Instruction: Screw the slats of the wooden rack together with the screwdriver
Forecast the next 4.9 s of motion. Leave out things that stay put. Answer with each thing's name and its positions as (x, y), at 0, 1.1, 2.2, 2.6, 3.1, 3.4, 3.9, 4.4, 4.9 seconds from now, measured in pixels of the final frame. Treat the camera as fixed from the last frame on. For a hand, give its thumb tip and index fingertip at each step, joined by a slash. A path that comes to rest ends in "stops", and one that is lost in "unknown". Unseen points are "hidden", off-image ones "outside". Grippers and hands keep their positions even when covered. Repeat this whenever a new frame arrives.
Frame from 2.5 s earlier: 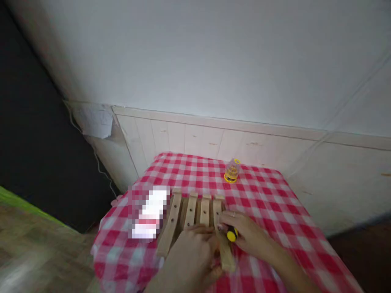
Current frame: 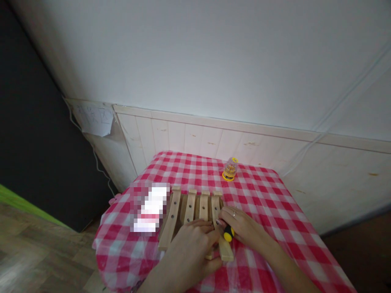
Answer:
yellow and black screwdriver: (228, 233) (234, 235) (250, 209) (272, 213) (234, 202) (232, 202) (228, 203) stops
left hand: (219, 254)/(220, 250) (218, 253)/(221, 249) (217, 250)/(221, 241) (229, 275)/(228, 227) (231, 268)/(227, 228) (231, 265)/(227, 227) (229, 259)/(228, 231) (223, 256)/(227, 232) (223, 254)/(229, 231)
right hand: (221, 218)/(220, 226) (219, 223)/(214, 223) (237, 202)/(229, 196) (262, 199)/(262, 218) (228, 190)/(232, 207) (227, 192)/(230, 207) (233, 187)/(226, 205) (238, 192)/(225, 196) (233, 199)/(223, 198)

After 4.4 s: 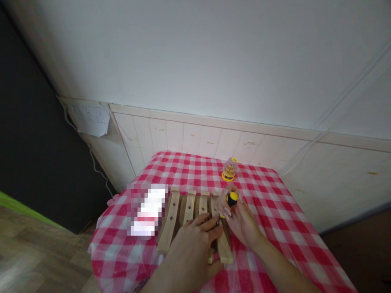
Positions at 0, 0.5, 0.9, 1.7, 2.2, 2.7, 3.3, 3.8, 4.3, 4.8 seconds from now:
right hand: (238, 194)/(225, 198) (233, 201)/(223, 200) (236, 194)/(222, 196) (228, 203)/(224, 196) (235, 199)/(224, 199) (237, 195)/(225, 200) (240, 190)/(227, 195) (242, 192)/(225, 194) (235, 192)/(229, 191) (229, 202)/(225, 198)

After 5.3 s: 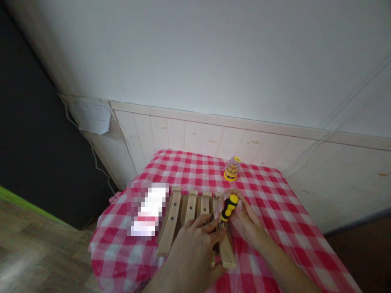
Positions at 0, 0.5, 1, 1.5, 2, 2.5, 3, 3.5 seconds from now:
right hand: (237, 201)/(226, 201) (241, 192)/(227, 192) (241, 197)/(231, 191) (235, 202)/(227, 199) (240, 196)/(226, 199) (233, 202)/(234, 198) (234, 203)/(225, 200) (242, 194)/(226, 194)

